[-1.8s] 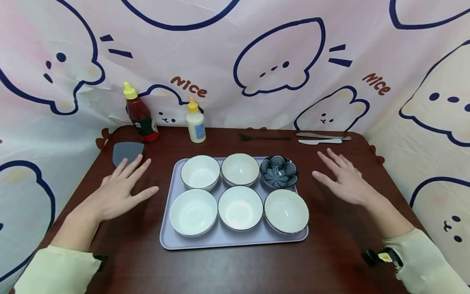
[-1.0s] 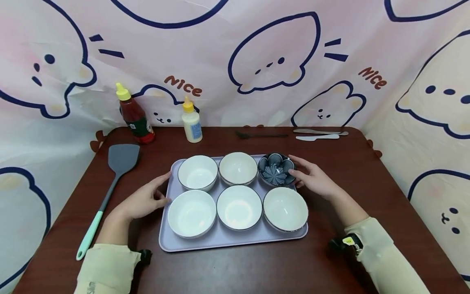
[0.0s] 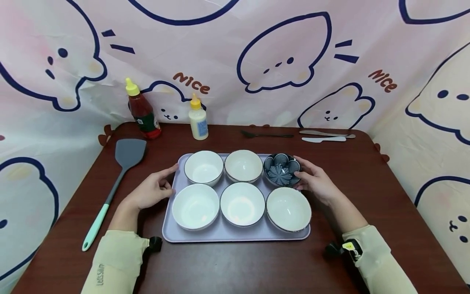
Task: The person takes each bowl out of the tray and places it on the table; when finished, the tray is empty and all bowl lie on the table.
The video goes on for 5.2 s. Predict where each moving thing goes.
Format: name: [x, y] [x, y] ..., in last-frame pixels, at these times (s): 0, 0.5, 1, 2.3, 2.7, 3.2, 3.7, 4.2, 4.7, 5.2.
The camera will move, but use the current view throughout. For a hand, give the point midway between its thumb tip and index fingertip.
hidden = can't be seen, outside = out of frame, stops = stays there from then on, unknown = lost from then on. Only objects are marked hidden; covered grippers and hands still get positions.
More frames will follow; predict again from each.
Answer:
dark blue flower-shaped bowl: [282, 170] [284, 168] [309, 157] [323, 156] stops
cream bowl with brown rim: [289, 210] [289, 210] [289, 210] [289, 210] [287, 209] [301, 204] [346, 177] [366, 173] [364, 165] [361, 161]
left hand: [173, 177] [169, 195] [168, 201] stops
right hand: [289, 164] [292, 163] [318, 153] [307, 174] [289, 194] [302, 190] [352, 170] [375, 170] [374, 165] [371, 162]

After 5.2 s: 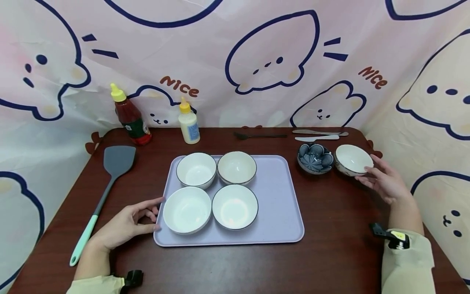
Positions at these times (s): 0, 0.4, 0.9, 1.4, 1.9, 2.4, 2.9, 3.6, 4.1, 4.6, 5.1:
cream bowl with brown rim: [237, 168] [237, 168] [237, 168] [237, 168] [237, 168] [237, 168] [240, 166] [263, 165] [290, 179] [313, 186] [318, 189]
right hand: [364, 160] [372, 157] [353, 146] [280, 154] [250, 160] [243, 160] [246, 160] [271, 158] [298, 170] [321, 176] [325, 181]

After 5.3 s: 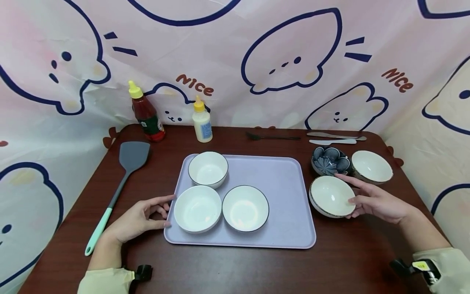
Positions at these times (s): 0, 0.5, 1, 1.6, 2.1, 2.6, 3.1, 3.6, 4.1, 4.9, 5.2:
white bowl with thin black rim: [245, 208] [245, 208] [245, 208] [245, 208] [245, 208] [247, 208] [270, 201] [325, 190] [376, 181] [384, 195] [381, 200]
right hand: [339, 187] [341, 185] [353, 174] [292, 182] [255, 197] [254, 198] [278, 188] [333, 177] [383, 171] [392, 186] [387, 191]

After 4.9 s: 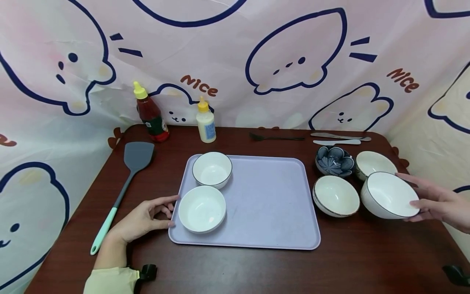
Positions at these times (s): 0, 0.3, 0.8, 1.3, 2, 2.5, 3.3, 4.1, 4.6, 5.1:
white bowl with thin black rim: [390, 196] [386, 201] [383, 206] [384, 201] stops
white bowl with thin black rim: [212, 170] [212, 170] [212, 170] [212, 170] [212, 170] [212, 170] [218, 168] [252, 180] [296, 206] [336, 238]
right hand: [397, 187] [392, 192] [389, 196] [394, 182] [276, 170] [227, 167] [228, 165] [263, 175] [301, 193] [338, 216]

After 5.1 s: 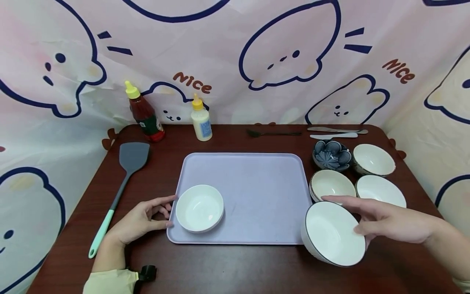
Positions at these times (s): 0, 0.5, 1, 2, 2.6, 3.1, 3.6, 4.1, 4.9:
white bowl with thin black rim: [334, 234] [349, 238] stops
right hand: [336, 211] [351, 216] [346, 218] [349, 218] [360, 208] [315, 181] [248, 178] [214, 191] [209, 192]

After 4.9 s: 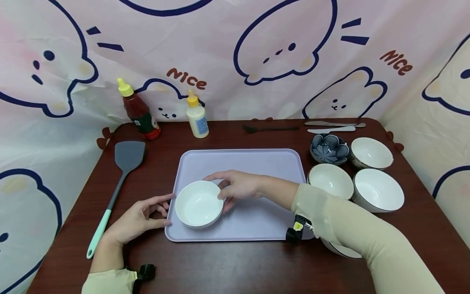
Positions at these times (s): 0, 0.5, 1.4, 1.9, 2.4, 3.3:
wide white bowl: [199, 204] [221, 198] [312, 202] [379, 210] [392, 222] [413, 242]
right hand: [206, 190] [228, 185] [314, 181] [371, 184] unknown

